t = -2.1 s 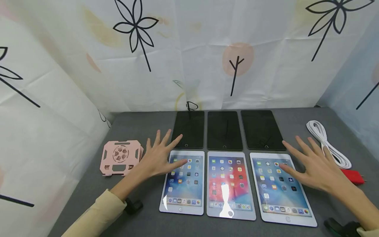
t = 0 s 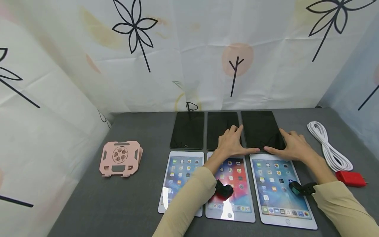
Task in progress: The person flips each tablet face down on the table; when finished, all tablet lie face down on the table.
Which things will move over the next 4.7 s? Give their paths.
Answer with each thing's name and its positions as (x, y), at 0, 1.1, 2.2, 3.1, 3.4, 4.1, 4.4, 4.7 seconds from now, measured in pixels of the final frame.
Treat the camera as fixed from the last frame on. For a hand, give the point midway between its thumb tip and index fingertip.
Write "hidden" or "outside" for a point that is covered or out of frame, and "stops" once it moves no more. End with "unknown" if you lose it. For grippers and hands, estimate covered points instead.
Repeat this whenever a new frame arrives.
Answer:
large black tablet with gray back: (263, 130) (263, 131) (263, 129) (266, 124) (269, 123) stops
left hand: (250, 137) (251, 139) (251, 140) (258, 140) (263, 141) (266, 140) (266, 139) (265, 127)
right hand: (275, 139) (275, 142) (274, 139) (275, 132) (277, 130) (275, 126) stops

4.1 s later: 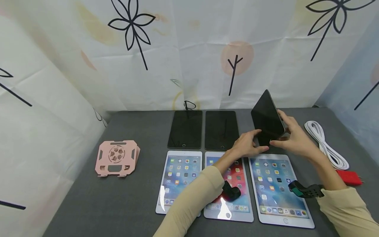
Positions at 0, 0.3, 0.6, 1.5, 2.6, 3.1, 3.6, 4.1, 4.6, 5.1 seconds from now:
large black tablet with gray back: (268, 120) (267, 119) (268, 119) (263, 118) (255, 119) (253, 121) (255, 125) (255, 126) (259, 126) (262, 128)
left hand: (265, 139) (265, 139) (263, 127) (269, 121) (257, 121) (252, 122) (250, 128) (247, 133) (251, 137) (249, 138)
right hand: (273, 126) (274, 126) (273, 125) (260, 137) (258, 145) (259, 144) (265, 141) (265, 140) (271, 139) (273, 141)

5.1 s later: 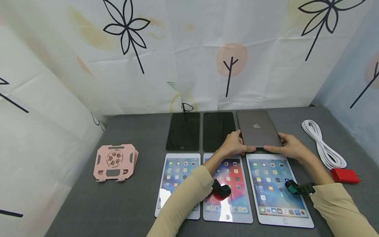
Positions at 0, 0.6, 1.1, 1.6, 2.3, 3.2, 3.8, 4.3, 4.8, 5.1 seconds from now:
left hand: (247, 139) (249, 144) (248, 145) (248, 142) (245, 138) (213, 135) (207, 139) stops
right hand: (270, 141) (271, 141) (271, 142) (272, 141) (258, 136) (231, 136) (232, 143) stops

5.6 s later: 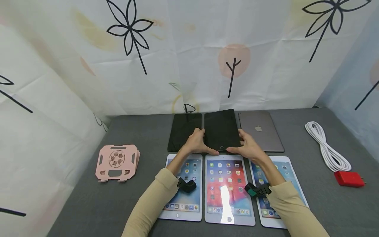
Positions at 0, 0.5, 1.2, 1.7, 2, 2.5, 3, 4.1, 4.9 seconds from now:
small black tablet with gray back: (222, 130) (224, 129) (235, 127) (246, 125) (247, 124) (245, 122) (244, 121) (240, 120) (236, 120)
left hand: (210, 140) (211, 138) (222, 139) (235, 140) (236, 140) (239, 140) (240, 140) (238, 120) (237, 122)
right hand: (231, 139) (234, 136) (244, 133) (254, 131) (255, 129) (252, 128) (249, 127) (242, 127) (235, 143)

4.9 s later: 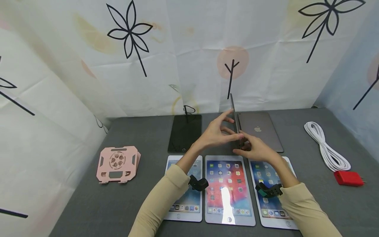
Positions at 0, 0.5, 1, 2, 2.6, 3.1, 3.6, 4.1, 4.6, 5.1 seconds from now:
small black tablet with gray back: (235, 121) (232, 121) (229, 123) (222, 130) (221, 130) (221, 129) (221, 131) stops
left hand: (236, 122) (233, 124) (227, 125) (209, 133) (204, 136) (206, 136) (208, 139) stops

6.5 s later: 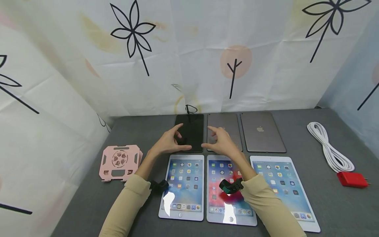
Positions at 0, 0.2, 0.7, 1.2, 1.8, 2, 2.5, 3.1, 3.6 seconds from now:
small black tablet: (187, 133) (187, 133) (187, 133) (188, 132) (188, 132) (188, 132) (189, 131) (198, 128) (210, 125)
left hand: (185, 136) (179, 137) (176, 145) (177, 143) (175, 140) (175, 140) (176, 140) (184, 139) (198, 139)
right hand: (205, 136) (201, 139) (198, 144) (198, 143) (200, 143) (200, 142) (201, 138) (208, 134) (220, 126)

